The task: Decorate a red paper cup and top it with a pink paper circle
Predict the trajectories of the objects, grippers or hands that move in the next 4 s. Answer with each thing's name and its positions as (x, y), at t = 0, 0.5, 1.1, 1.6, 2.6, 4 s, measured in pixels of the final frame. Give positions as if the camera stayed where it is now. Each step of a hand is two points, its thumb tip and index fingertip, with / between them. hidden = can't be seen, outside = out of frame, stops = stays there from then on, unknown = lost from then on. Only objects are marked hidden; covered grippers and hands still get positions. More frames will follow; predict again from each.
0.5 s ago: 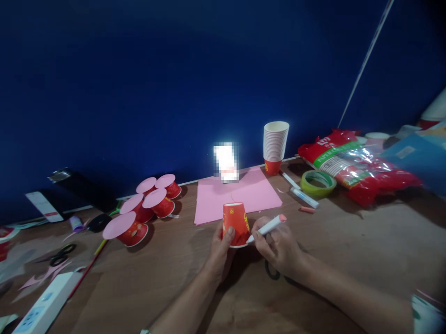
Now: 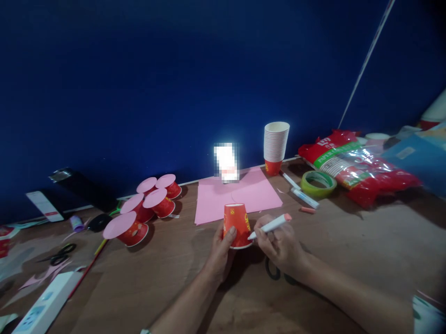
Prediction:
red paper cup: (238, 225) (236, 225) (238, 225) (237, 224) (233, 215) (233, 217)
left hand: (235, 227)/(240, 222) (232, 225)/(240, 221) (236, 227)/(240, 221) (235, 226)/(240, 221) (217, 220)/(232, 208) (232, 225)/(234, 212)
right hand: (258, 229)/(258, 237) (256, 229)/(255, 237) (258, 229)/(256, 236) (256, 230)/(256, 238) (249, 228)/(248, 211) (253, 226)/(248, 213)

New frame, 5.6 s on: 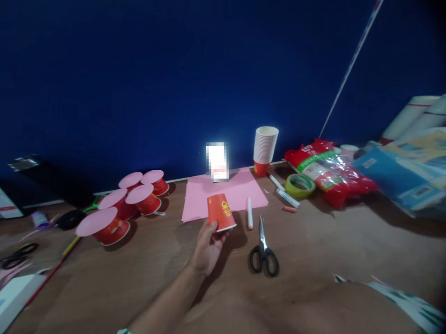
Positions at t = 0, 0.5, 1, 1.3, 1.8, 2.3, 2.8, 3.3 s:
red paper cup: (221, 212) (220, 212) (221, 213) (221, 213) (224, 215) (225, 215) (224, 215) (229, 217)
white marker with pink end: (249, 213) (249, 213) (249, 213) (249, 213) (250, 216) (250, 218) (266, 211) (268, 227)
left hand: (217, 220)/(220, 217) (218, 220)/(220, 213) (218, 221)/(221, 216) (219, 221)/(221, 215) (223, 224)/(221, 211) (226, 224)/(225, 214) (212, 216)/(224, 211) (221, 218)/(229, 212)

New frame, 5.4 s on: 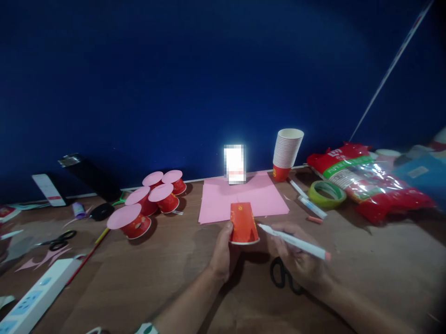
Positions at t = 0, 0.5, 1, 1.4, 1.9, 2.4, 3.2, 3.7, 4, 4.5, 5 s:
white marker with pink end: (295, 242) (293, 235) (293, 245) (287, 250) (287, 250) (287, 250) (286, 250) (286, 249) stops
left hand: (230, 221)/(244, 220) (226, 220)/(240, 219) (237, 222)/(247, 219) (240, 224)/(247, 224) (243, 225)/(248, 225) (243, 225)/(248, 224) (243, 226)/(248, 225) stops
right hand: (277, 237)/(272, 232) (278, 238)/(277, 244) (274, 239)/(270, 236) (270, 244)/(265, 246) (270, 245)/(266, 248) (269, 244)/(265, 247) (268, 245)/(265, 247) (268, 244)/(265, 247) stops

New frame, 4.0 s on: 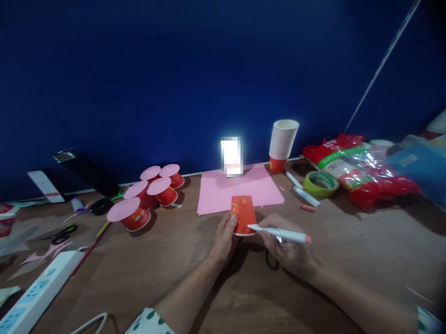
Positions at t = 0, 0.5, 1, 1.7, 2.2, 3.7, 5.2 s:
white marker with pink end: (280, 233) (279, 233) (279, 231) (286, 222) (288, 220) (288, 220) (282, 232)
right hand: (263, 229)/(260, 232) (263, 228)/(260, 231) (262, 226)/(259, 230) (270, 219)/(266, 221) (271, 217)/(267, 219) (272, 217)/(269, 220) (265, 226)/(262, 228)

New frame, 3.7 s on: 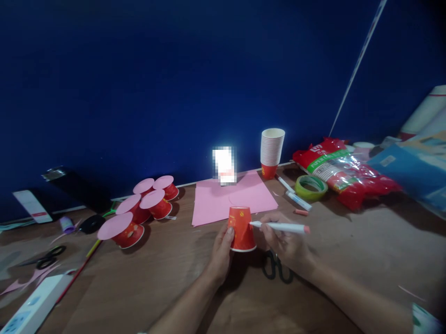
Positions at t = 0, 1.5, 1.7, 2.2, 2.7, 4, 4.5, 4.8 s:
white marker with pink end: (280, 226) (273, 239) (273, 239) (273, 237) (273, 236) (275, 230) (277, 229) (279, 234)
right hand: (264, 225)/(262, 228) (257, 235)/(254, 236) (258, 233)/(255, 235) (257, 233)/(254, 235) (258, 232)/(255, 233) (262, 226)/(259, 231) stops

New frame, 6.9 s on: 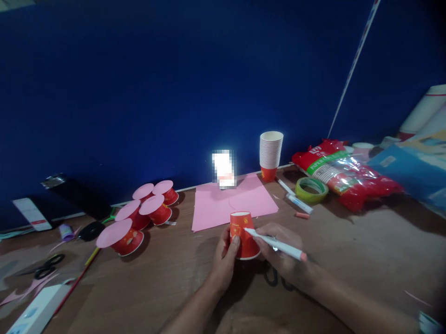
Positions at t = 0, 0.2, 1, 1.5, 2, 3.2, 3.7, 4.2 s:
red paper cup: (244, 236) (245, 236) (234, 231) stops
left hand: (235, 237)/(235, 224) (236, 237)/(236, 225) (222, 229)/(238, 227) (224, 229)/(239, 228) stops

